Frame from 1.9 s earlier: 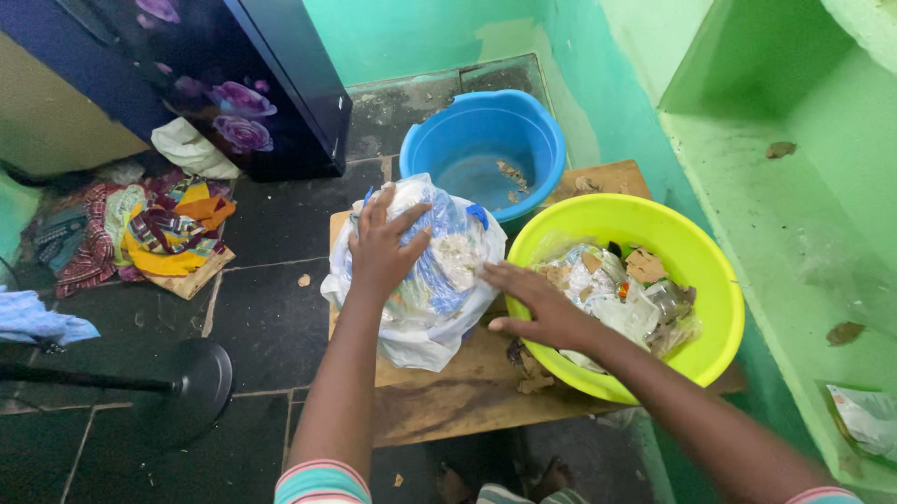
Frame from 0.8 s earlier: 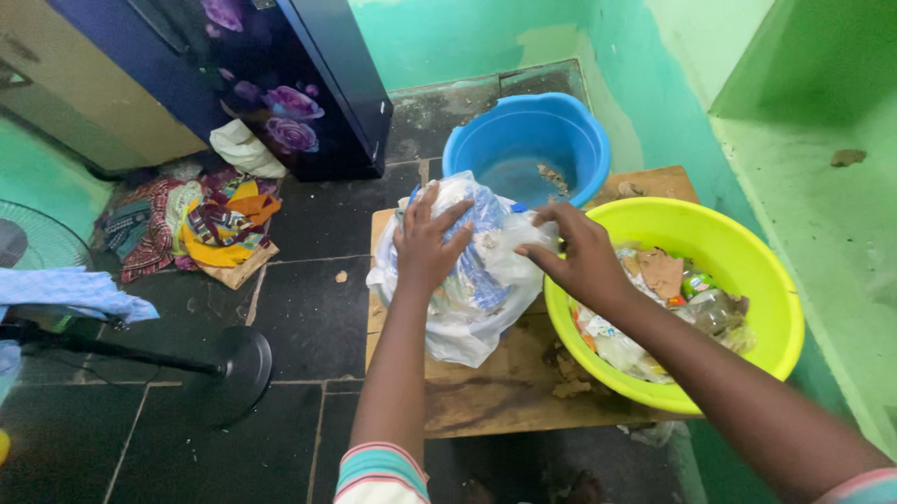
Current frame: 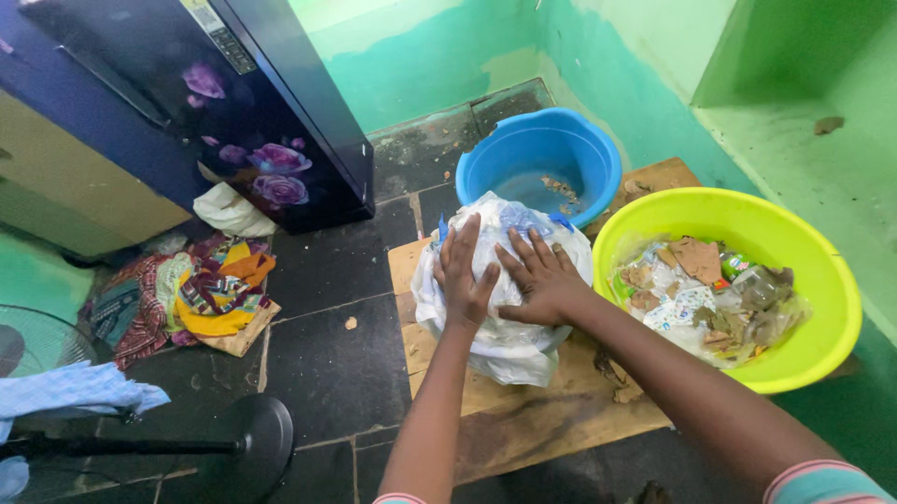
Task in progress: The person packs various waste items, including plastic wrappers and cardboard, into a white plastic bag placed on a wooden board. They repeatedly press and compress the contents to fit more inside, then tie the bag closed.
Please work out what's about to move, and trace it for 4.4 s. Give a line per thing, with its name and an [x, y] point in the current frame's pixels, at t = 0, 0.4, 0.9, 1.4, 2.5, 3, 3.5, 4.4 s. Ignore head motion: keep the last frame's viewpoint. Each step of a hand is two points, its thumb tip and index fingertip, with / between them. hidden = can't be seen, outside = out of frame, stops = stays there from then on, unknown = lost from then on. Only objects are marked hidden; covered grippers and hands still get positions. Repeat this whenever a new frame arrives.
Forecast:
left hand: [500, 263]/[476, 219] [461, 258]/[468, 230] [443, 280]/[444, 265] [522, 261]/[504, 227] [515, 347]/[497, 253] [526, 342]/[499, 257] [525, 339]/[499, 254] [533, 340]/[501, 253]
right hand: [500, 313]/[499, 248] [505, 319]/[497, 246] [504, 323]/[498, 246] [514, 320]/[499, 248] [576, 319]/[504, 237] [559, 304]/[503, 237] [556, 306]/[510, 238] [553, 252]/[531, 221]

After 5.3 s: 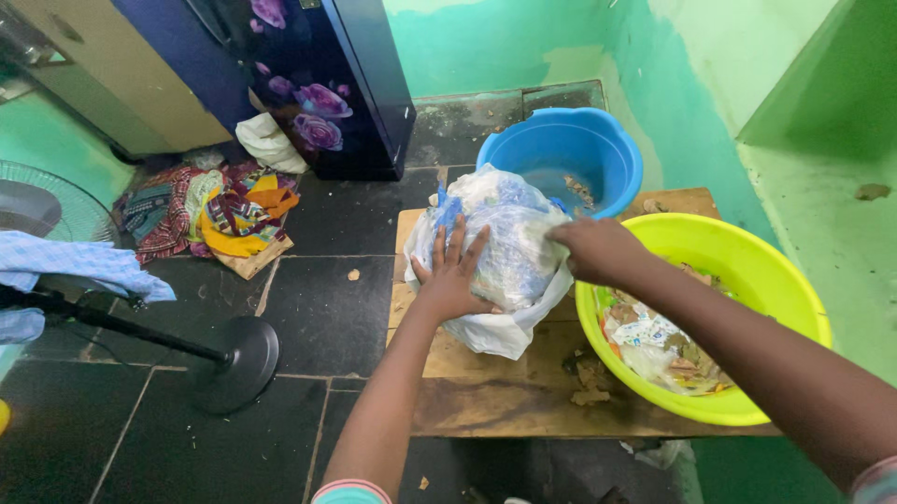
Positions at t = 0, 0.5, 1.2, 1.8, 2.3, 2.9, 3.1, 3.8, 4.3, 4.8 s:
left hand: [499, 321]/[488, 230] [505, 318]/[491, 236] [495, 284]/[474, 253] [467, 290]/[440, 264] [421, 270]/[402, 244] [469, 219]/[460, 163] [481, 226]/[470, 162] [495, 223]/[474, 167] [492, 205]/[477, 187] [487, 200]/[474, 193]
right hand: [578, 258]/[556, 244] [562, 261]/[556, 255] [567, 263]/[565, 253] [500, 262]/[504, 201] [538, 200]/[555, 163] [501, 206]/[515, 157] [484, 211]/[496, 162] [488, 208]/[516, 169] [491, 206]/[507, 191] [495, 209]/[510, 187]

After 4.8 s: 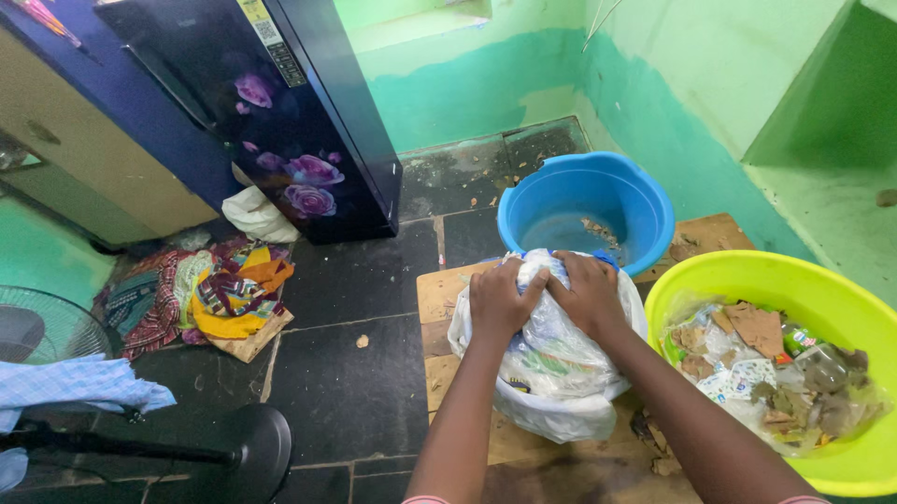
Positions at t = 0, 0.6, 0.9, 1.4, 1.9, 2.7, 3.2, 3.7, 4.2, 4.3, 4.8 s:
left hand: [548, 274]/[526, 263] [548, 273]/[533, 250] [548, 271]/[532, 258] [546, 273]/[531, 259] [547, 273]/[534, 258] [542, 273]/[530, 260] [559, 284]/[528, 253] [596, 370]/[595, 284] [593, 379]/[589, 278] [591, 377]/[593, 285] [597, 371]/[591, 298]
right hand: [549, 277]/[559, 251] [551, 279]/[559, 255] [553, 274]/[576, 242] [555, 271]/[574, 265] [559, 284]/[592, 277] [580, 274]/[604, 294] [563, 283]/[592, 258] [571, 284]/[586, 257] [588, 352]/[597, 273] [592, 347]/[589, 299] [576, 321]/[595, 291]

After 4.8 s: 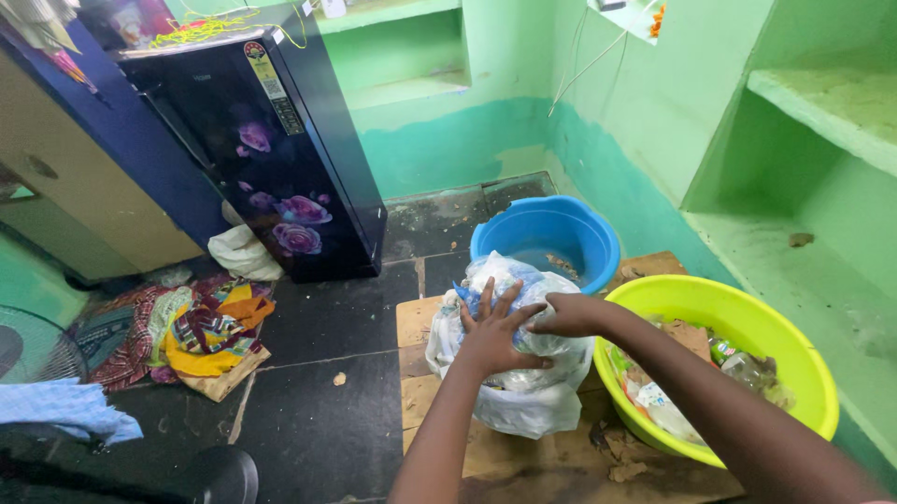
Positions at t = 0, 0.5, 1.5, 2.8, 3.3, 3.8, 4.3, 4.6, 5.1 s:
white plastic bag stuffed with waste: [510, 344] [513, 349] [516, 344] [521, 345] [524, 348] [526, 339] [523, 344] [536, 341] [536, 343]
left hand: [548, 374]/[542, 311] [554, 369]/[536, 301] [552, 369]/[538, 305] [557, 369]/[541, 310] [558, 370]/[543, 314] [561, 366]/[543, 309] [557, 365]/[543, 308] [565, 364]/[547, 309] [555, 325]/[525, 280]
right hand: [531, 334]/[550, 312] [525, 321]/[529, 307] [532, 321]/[551, 323] [534, 285]/[548, 301] [537, 288]/[542, 305] [524, 283]/[534, 298] [535, 297]/[558, 297] [571, 309]/[567, 281] [560, 378]/[531, 285]

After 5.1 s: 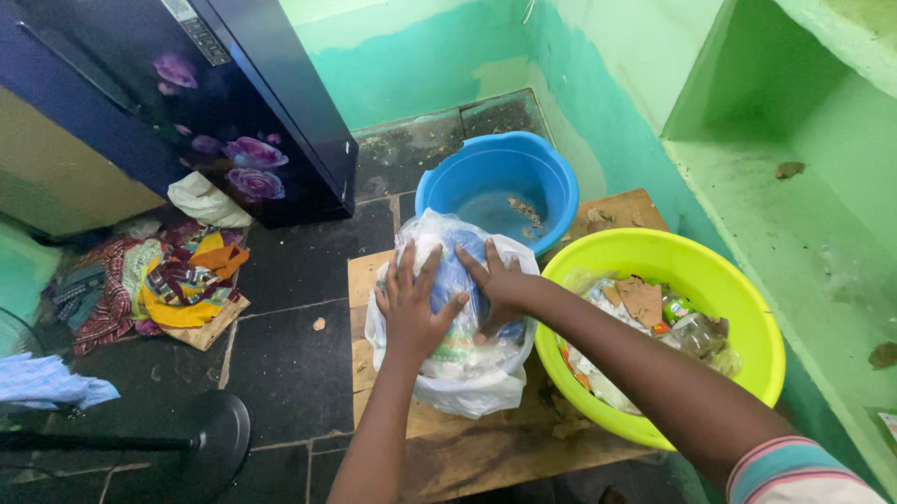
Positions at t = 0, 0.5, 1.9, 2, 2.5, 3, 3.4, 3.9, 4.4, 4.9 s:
right hand: [482, 346]/[456, 247] [492, 328]/[491, 269] [490, 242]/[497, 246] [483, 240]/[503, 257] [454, 230]/[461, 253] [478, 221]/[501, 234] [468, 224]/[480, 246] [460, 229]/[458, 242] [466, 224]/[483, 250] [467, 227]/[493, 254]

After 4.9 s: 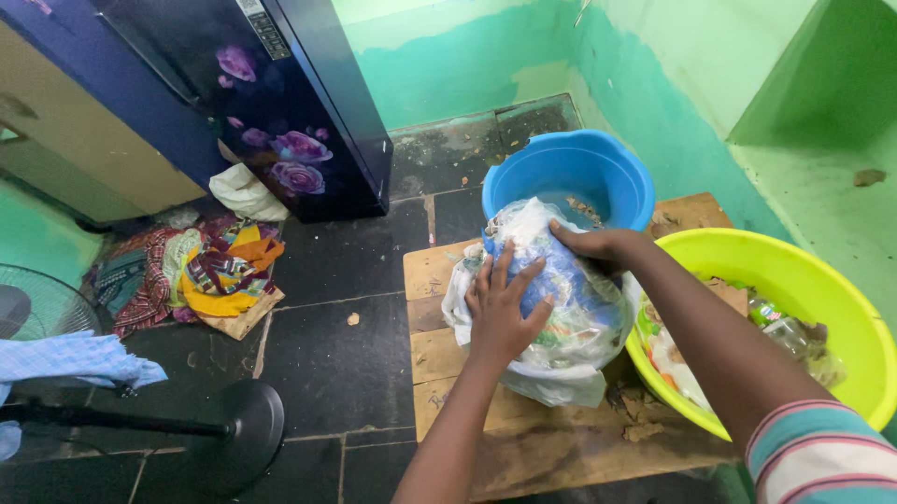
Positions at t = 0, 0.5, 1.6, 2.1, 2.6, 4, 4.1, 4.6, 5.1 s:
left hand: [549, 305]/[542, 264] [547, 303]/[541, 263] [547, 296]/[536, 260] [544, 294]/[533, 257] [546, 292]/[531, 256] [499, 213]/[494, 242] [491, 213]/[489, 228] [520, 218]/[510, 236] [512, 217]/[506, 237]
right hand: [549, 228]/[565, 259] [556, 231]/[554, 257] [518, 239]/[527, 226] [522, 235]/[530, 234] [525, 239]/[530, 237] [518, 222]/[533, 237] [519, 220]/[534, 238] [525, 217]/[532, 232] [519, 214]/[530, 217]

